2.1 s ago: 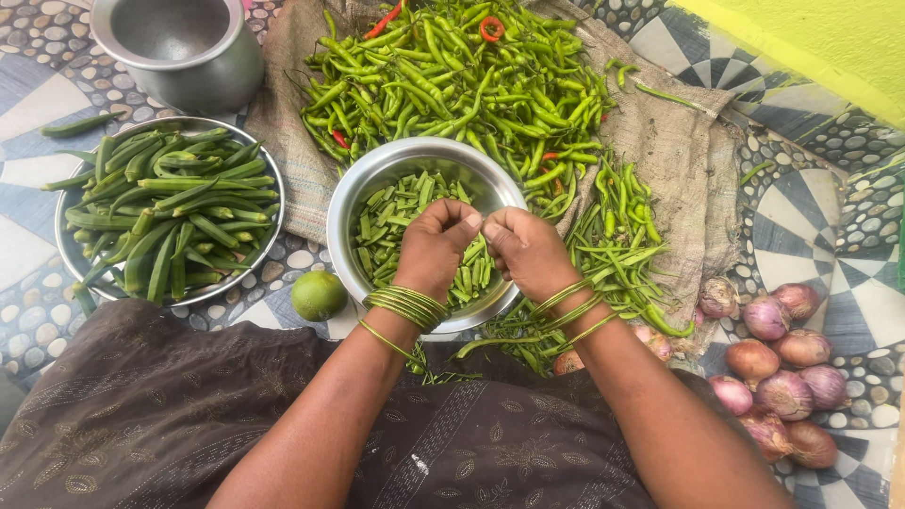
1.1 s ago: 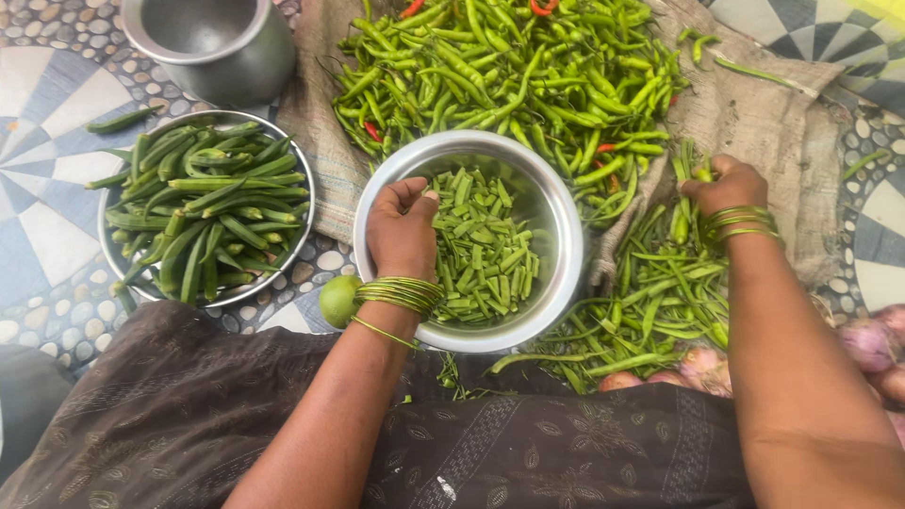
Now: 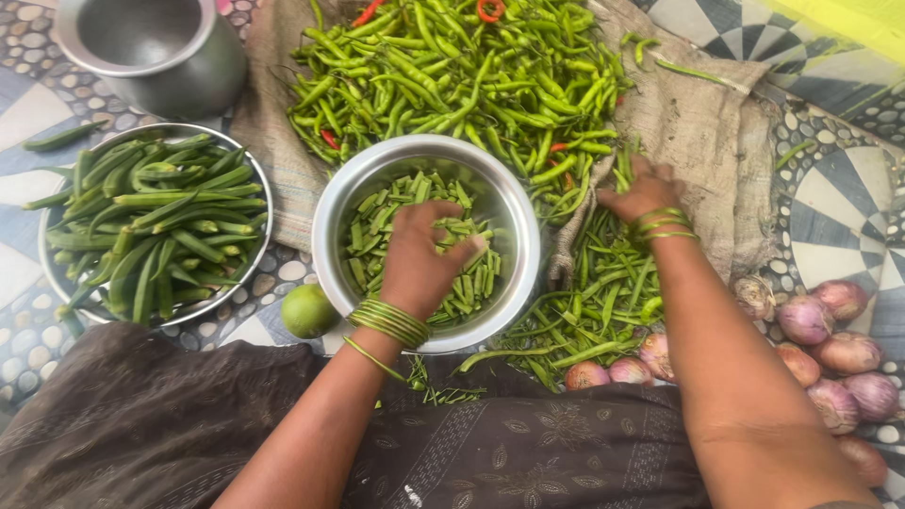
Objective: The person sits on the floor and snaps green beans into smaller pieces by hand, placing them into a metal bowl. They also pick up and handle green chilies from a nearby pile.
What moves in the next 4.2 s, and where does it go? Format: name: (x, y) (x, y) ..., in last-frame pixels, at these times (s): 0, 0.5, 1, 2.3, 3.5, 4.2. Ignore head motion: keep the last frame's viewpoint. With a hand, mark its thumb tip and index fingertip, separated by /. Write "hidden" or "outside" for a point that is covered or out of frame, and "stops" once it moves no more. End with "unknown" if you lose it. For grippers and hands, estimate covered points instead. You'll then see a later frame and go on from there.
steel bowl of snapped beans: (426, 243) (399, 239) (395, 240) (403, 248) stops
bunch of whole green beans: (601, 290) (615, 292) (625, 284) (654, 300) (574, 331) (574, 331)
green bean pod: hidden hidden hidden hidden (553, 229) (531, 228)
left hand: (481, 248)/(455, 209) (438, 354)/(460, 264) (432, 353)/(459, 280) (539, 348)/(560, 314) (505, 245)/(506, 202) (521, 243)/(524, 229)
right hand: (596, 201)/(635, 155) (644, 228)/(667, 216) (719, 273)/(737, 255) (651, 267)/(655, 220) (590, 214)/(586, 207) (561, 221)/(556, 228)

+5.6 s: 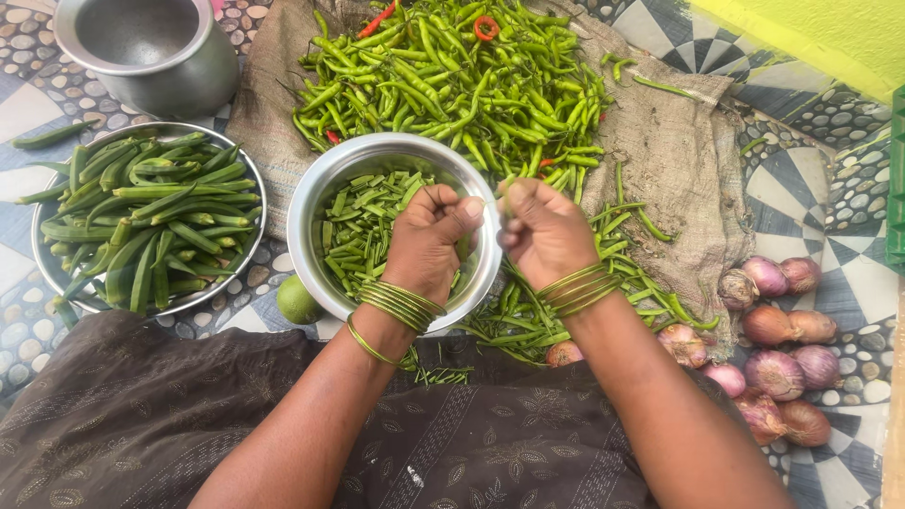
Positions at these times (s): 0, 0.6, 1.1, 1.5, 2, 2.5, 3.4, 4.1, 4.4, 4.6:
green bean pod: (498, 206) (492, 217) (536, 202) (517, 210) (484, 218) (499, 211) (503, 218) (456, 187) (442, 179) (427, 180)
left hand: (473, 206)/(455, 198) (483, 222)/(462, 216) (481, 214)/(457, 206) (489, 217)/(460, 218) (462, 192)/(443, 190) (486, 217)/(486, 212) (493, 227)/(491, 217) (453, 201)/(457, 191) (438, 187)/(436, 186) (424, 187)/(421, 188)
right hand: (519, 189)/(508, 189) (499, 219)/(496, 220) (519, 218)/(509, 207) (503, 222)/(500, 222) (508, 228)/(509, 214) (508, 222)/(518, 218) (520, 218)/(518, 215) (528, 256)/(536, 259) (565, 292)/(566, 287) (573, 292)/(562, 290)

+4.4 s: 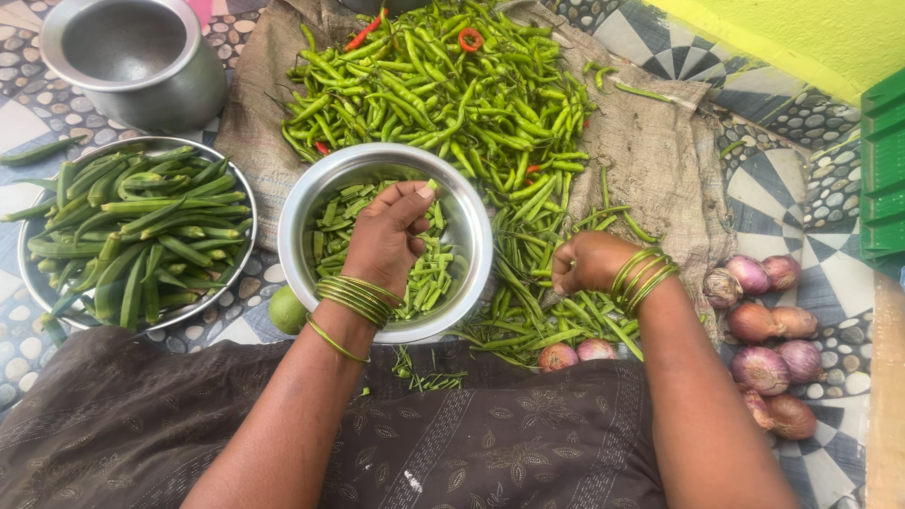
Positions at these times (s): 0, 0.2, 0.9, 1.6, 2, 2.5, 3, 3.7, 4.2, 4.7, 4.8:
green bean pod: hidden hidden hidden hidden (495, 224) (488, 196) (483, 206) (489, 214) (453, 189) (492, 217) (494, 215)
left hand: (426, 193)/(425, 192) (413, 193)/(410, 194) (423, 222)/(397, 201) (452, 280)/(439, 257) (485, 239)/(486, 223) (478, 218)/(482, 198) (477, 223)/(479, 206) (473, 218)/(481, 221) (446, 200)/(456, 205) (489, 232)/(485, 223) (489, 234)/(486, 225)
right hand: (554, 293)/(555, 289) (562, 294)/(552, 291) (504, 245)/(505, 243) (541, 219)/(543, 204) (509, 236)/(510, 214) (486, 196)/(502, 176) (481, 206)/(483, 182) (500, 224)/(498, 225) (485, 294)/(478, 292) (508, 197)/(512, 189) (512, 191)/(519, 181)

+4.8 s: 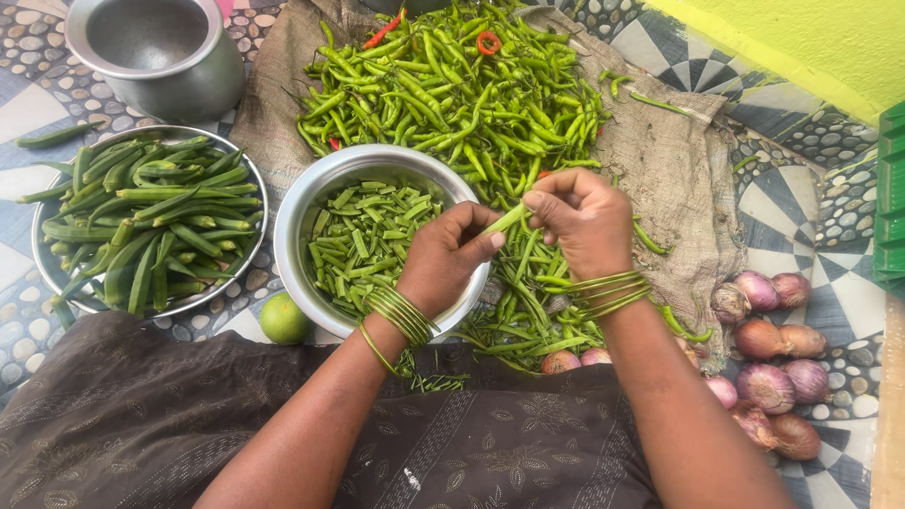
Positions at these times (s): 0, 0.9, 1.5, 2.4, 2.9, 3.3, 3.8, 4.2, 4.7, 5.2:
green bean pod: (506, 221) (495, 209) (487, 202) (492, 228) (479, 214) (481, 227) hidden hidden hidden hidden
green bean pod: hidden hidden hidden hidden hidden hidden hidden hidden (511, 216) (513, 241)
left hand: (501, 240)/(498, 230) (479, 218)/(482, 224) (476, 212)/(485, 213) (496, 235)/(491, 227) (460, 228)/(468, 215) (471, 217)/(439, 195) (503, 258)/(490, 238) (514, 316)/(526, 306) (442, 208)/(439, 184) (507, 262)/(500, 242)
right hand: (526, 197)/(533, 188) (535, 204)/(521, 203) (532, 271)/(517, 265) (500, 218)/(500, 235) (505, 219)/(499, 212) (473, 238)/(488, 245) (568, 182)/(557, 198) (518, 241)/(503, 225) (535, 224)/(539, 213) (533, 231)/(539, 225)

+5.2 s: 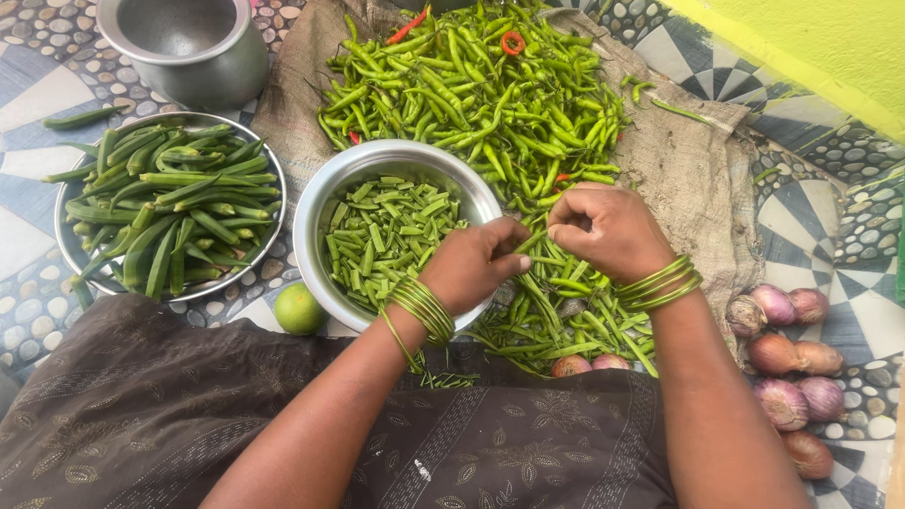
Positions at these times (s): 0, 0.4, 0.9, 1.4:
green bean pod: (532, 242) (499, 202) (528, 211) (520, 227)
left hand: (525, 263)/(519, 242) (494, 209)/(496, 202) (521, 235)/(515, 215) (525, 243)/(509, 220)
right hand: (553, 233)/(559, 227) (516, 238)/(518, 240) (541, 206)/(539, 195) (521, 216)/(529, 223)

